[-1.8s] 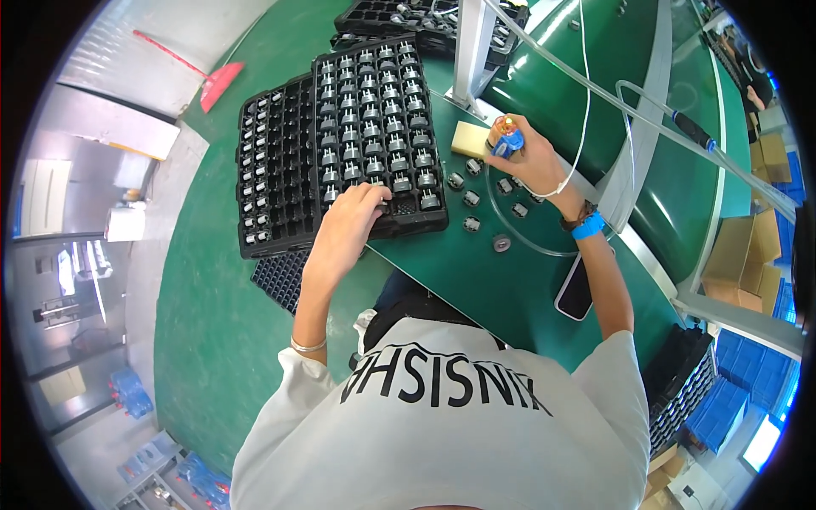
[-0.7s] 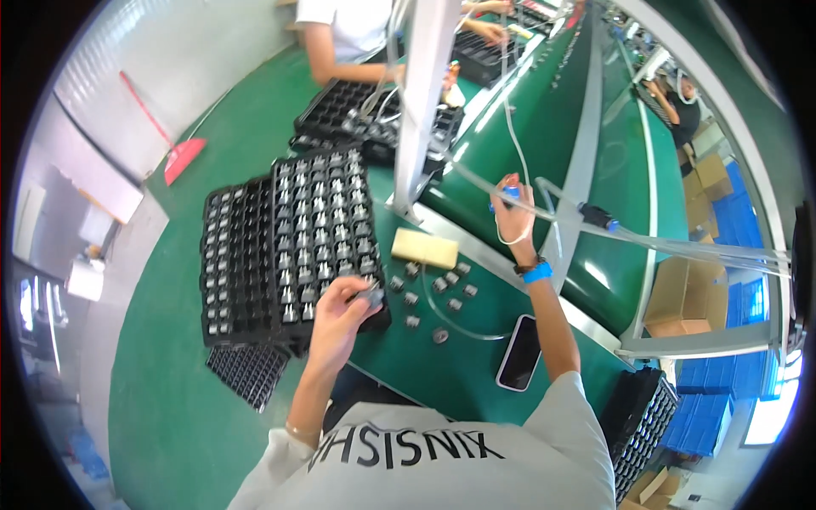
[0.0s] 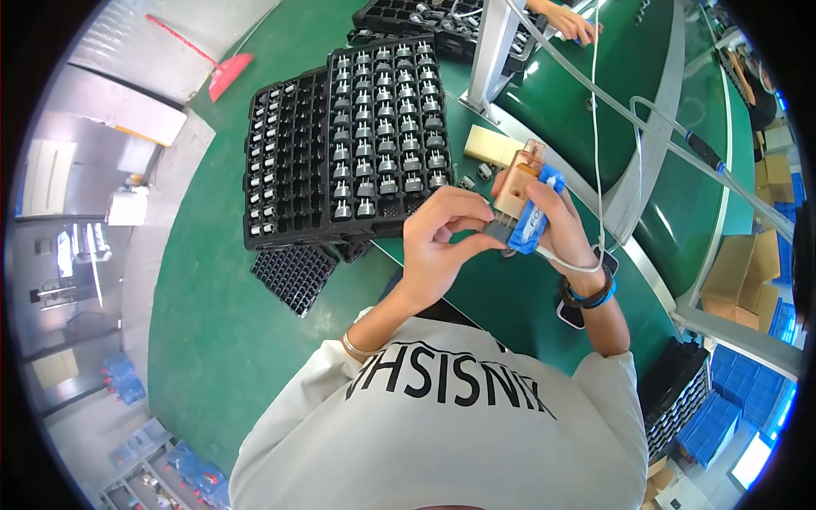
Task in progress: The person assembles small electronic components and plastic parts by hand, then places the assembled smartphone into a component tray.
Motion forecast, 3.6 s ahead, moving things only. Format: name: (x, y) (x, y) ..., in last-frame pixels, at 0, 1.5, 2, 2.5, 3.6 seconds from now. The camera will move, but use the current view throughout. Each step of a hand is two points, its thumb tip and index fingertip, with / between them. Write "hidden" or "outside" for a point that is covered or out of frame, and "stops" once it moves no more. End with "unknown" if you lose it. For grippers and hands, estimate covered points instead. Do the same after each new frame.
blue and tan corded socket tester: (528, 198) (525, 143) (582, 218) (570, 218) (540, 203)
gray pronged plug: (366, 209) (384, 214) (396, 227) (448, 229) (512, 238)
left hand: (499, 248)/(492, 215) (374, 215)/(381, 200) (384, 229)/(390, 216) (436, 232)/(438, 212) (503, 244)/(505, 220)
right hand: (531, 182)/(500, 176) (511, 147)/(523, 133) (572, 223)/(573, 205) (563, 236)/(559, 213) (550, 186)/(513, 182)

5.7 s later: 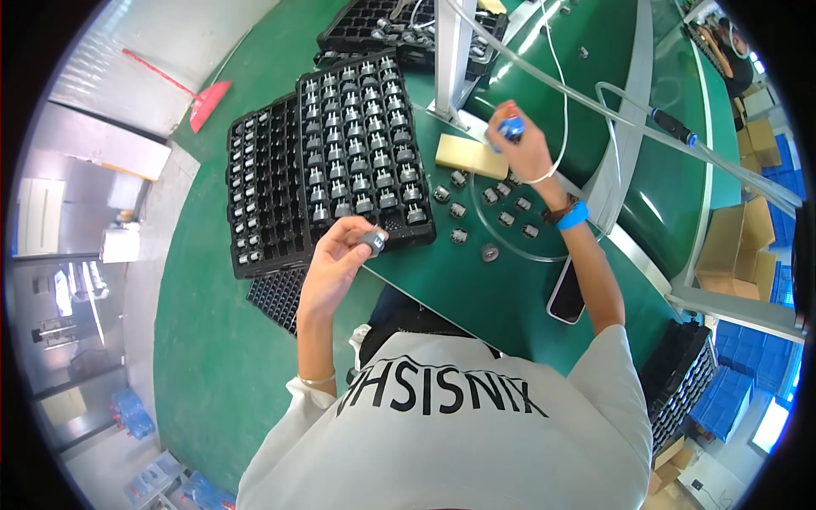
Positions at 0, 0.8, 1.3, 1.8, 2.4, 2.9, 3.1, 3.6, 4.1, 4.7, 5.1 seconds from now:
blue and tan corded socket tester: (509, 126) (501, 163) (489, 212) (493, 142) (505, 128) (576, 94) (540, 107) (482, 216) (503, 140) (501, 142) (571, 98)
gray pronged plug: (374, 240) (447, 221) (459, 250) hidden hidden hidden hidden hidden hidden hidden hidden
gray pronged plug: (320, 213) (320, 213) (320, 213) (321, 210) (350, 230) (393, 238) (411, 223) (452, 254) hidden hidden hidden
gray pronged plug: (343, 209) (343, 209) (343, 209) (343, 209) (343, 209) (343, 209) (343, 209) (343, 209) (344, 208) (352, 219) (369, 265)
left hand: (368, 245)/(370, 226) (442, 233)/(437, 207) (460, 263)/(448, 232) (321, 220)/(319, 206) (342, 236)/(344, 219) (392, 248)/(390, 225) (412, 234)/(412, 211) (453, 266)/(445, 240) (342, 219)/(343, 206) (344, 226)/(346, 211) (370, 275)/(366, 253)
right hand: (495, 126)/(507, 112) (504, 142)/(482, 138) (481, 209)/(461, 190) (483, 149)/(490, 136) (493, 128)/(501, 114) (562, 92)/(574, 89) (533, 101)/(529, 99) (480, 208)/(456, 203) (491, 148)/(497, 134) (486, 145)/(494, 126) (560, 91)/(573, 82)

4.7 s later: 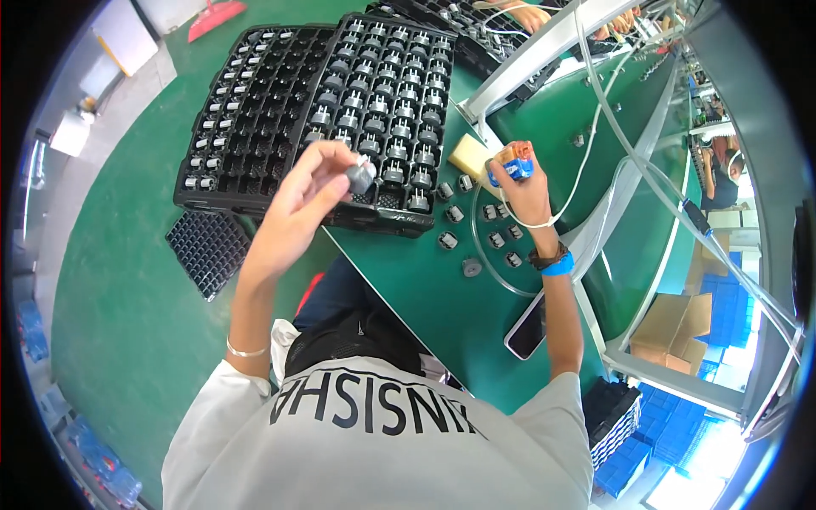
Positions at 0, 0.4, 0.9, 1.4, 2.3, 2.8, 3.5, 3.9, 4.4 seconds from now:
blue and tan corded socket tester: (513, 166) (577, 154) (534, 174) (510, 218) (510, 162) stops
gray pronged plug: (360, 177) (367, 239) (439, 232) (466, 250) hidden hidden hidden hidden hidden
gray pronged plug: (363, 171) (363, 171) (363, 171) (363, 171) (363, 170) (388, 177) (393, 214) stops
left hand: (347, 181)/(355, 166) (365, 251)/(365, 223) (427, 245)/(434, 220) (459, 257)/(469, 232) (359, 180)/(365, 162) (377, 183)/(381, 168) (385, 212)/(392, 199) stops
right hand: (498, 163)/(511, 149) (571, 144)/(585, 141) (542, 155)/(526, 149) (529, 197)/(484, 187) (501, 167)/(513, 151) (498, 170)/(512, 151) unknown

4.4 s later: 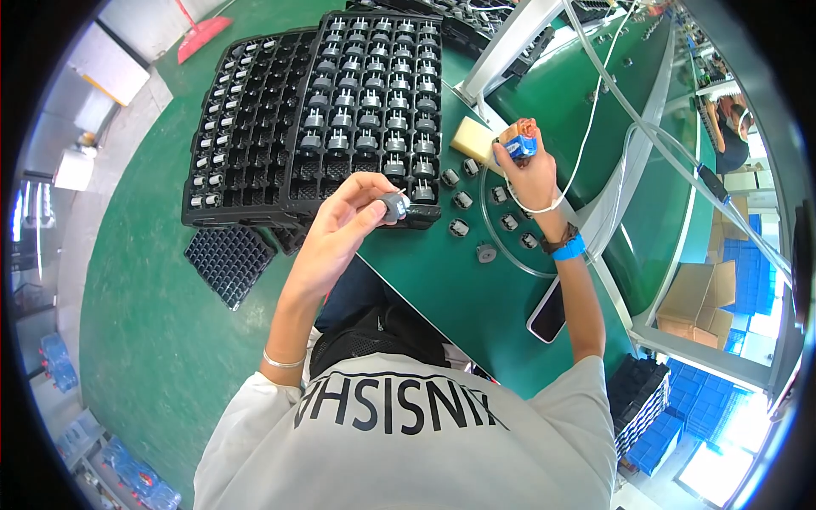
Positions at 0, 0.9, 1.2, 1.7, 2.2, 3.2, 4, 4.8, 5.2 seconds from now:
blue and tan corded socket tester: (520, 143) (520, 146) (527, 141) (522, 142) (589, 126) (499, 221) (515, 225) (520, 146) (522, 135)
gray pronged plug: (391, 207) (434, 255) (445, 269) (462, 294) (479, 319) (472, 252) (486, 257) hidden hidden
gray pronged plug: (394, 164) (394, 164) (394, 164) (394, 164) (394, 164) (394, 164) (394, 164) (397, 163) (405, 180)
left hand: (385, 204)/(392, 192) (428, 261)/(448, 241) outside outside (459, 355)/(463, 301) (456, 269)/(460, 236) (475, 266)/(477, 235) (391, 168)/(396, 154) (396, 182)/(399, 165)
right hand: (498, 148)/(518, 132) (494, 153)/(522, 130) (500, 147)/(523, 128) (505, 144)/(516, 128) (575, 116)/(588, 113) (501, 213)/(474, 192) (521, 217)/(484, 200) (504, 152)/(515, 133) (510, 133)/(523, 123)

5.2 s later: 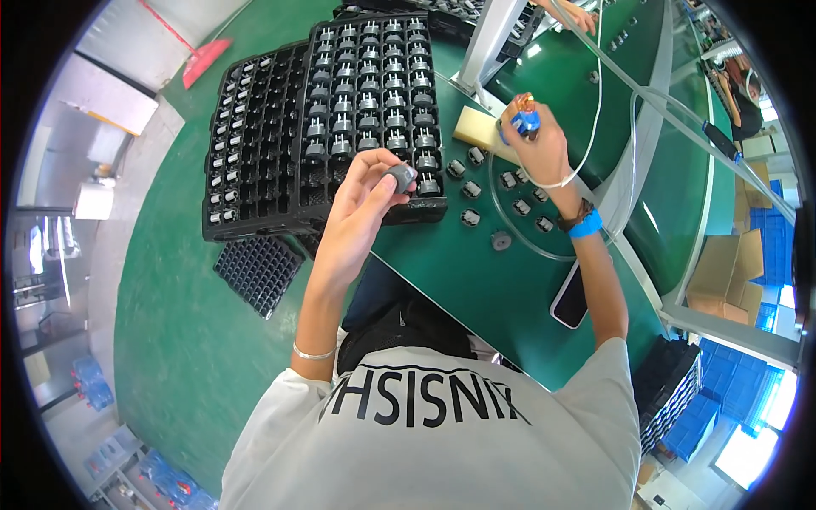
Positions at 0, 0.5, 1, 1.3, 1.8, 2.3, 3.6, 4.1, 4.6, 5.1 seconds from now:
blue and tan corded socket tester: (524, 119) (592, 95) (503, 188) (512, 194) (542, 147) (520, 127) (597, 96) (504, 182) (542, 123) (520, 126)
gray pronged plug: (402, 177) (406, 199) (470, 229) (474, 235) (510, 158) hidden hidden hidden hidden hidden
gray pronged plug: (428, 185) (428, 185) (428, 185) (428, 185) (428, 185) (427, 185) (423, 178) (470, 223) (513, 133) hidden
left hand: (395, 180)/(398, 163) (410, 204)/(403, 181) (467, 241)/(464, 212) (469, 255)/(467, 222) (452, 204)/(442, 171) (430, 193)/(425, 175) (425, 190)/(427, 156) (463, 241)/(464, 208) (426, 179)/(419, 153) (426, 166)/(421, 154)
right hand: (511, 117)/(524, 105) (580, 93)/(594, 91) (513, 168)/(474, 161) (522, 172)/(481, 173) (547, 139)/(529, 126) (506, 137)/(515, 116) (585, 92)/(597, 81) (513, 170)/(474, 160) (532, 133)/(526, 121) (506, 137)/(516, 112)

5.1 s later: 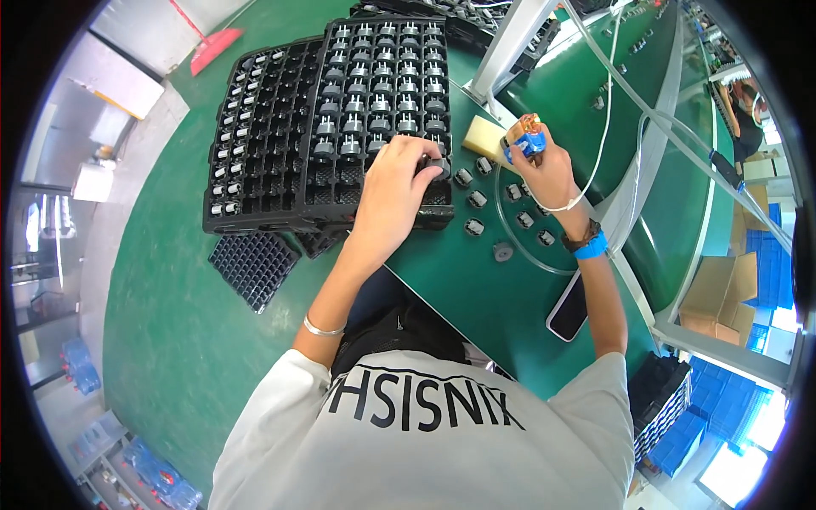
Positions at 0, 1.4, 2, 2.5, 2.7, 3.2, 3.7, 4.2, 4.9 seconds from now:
blue and tan corded socket tester: (529, 139) (509, 190) (523, 200) (528, 136) (530, 138) (541, 130) (600, 109) (517, 178) (545, 137)
gray pronged plug: (436, 167) (477, 232) (485, 229) hidden hidden hidden hidden hidden hidden
gray pronged plug: (323, 148) (323, 148) (323, 148) (319, 151) (315, 150) (315, 142) (392, 196) (483, 233) hidden
left hand: (435, 173)/(431, 160) (470, 245)/(467, 211) (465, 242)/(459, 204) (324, 160)/(325, 147) (320, 159)/(322, 145) (311, 149)/(311, 136) (390, 202)/(385, 175) (473, 243)/(478, 213) (333, 141)/(335, 124)
right hand: (515, 148)/(526, 125) (522, 167)/(484, 161) (537, 181)/(506, 167) (517, 147)/(525, 122) (518, 149)/(528, 125) (527, 128)/(535, 117) (588, 104)/(604, 100) (535, 151)/(486, 147) (535, 144)/(535, 126)

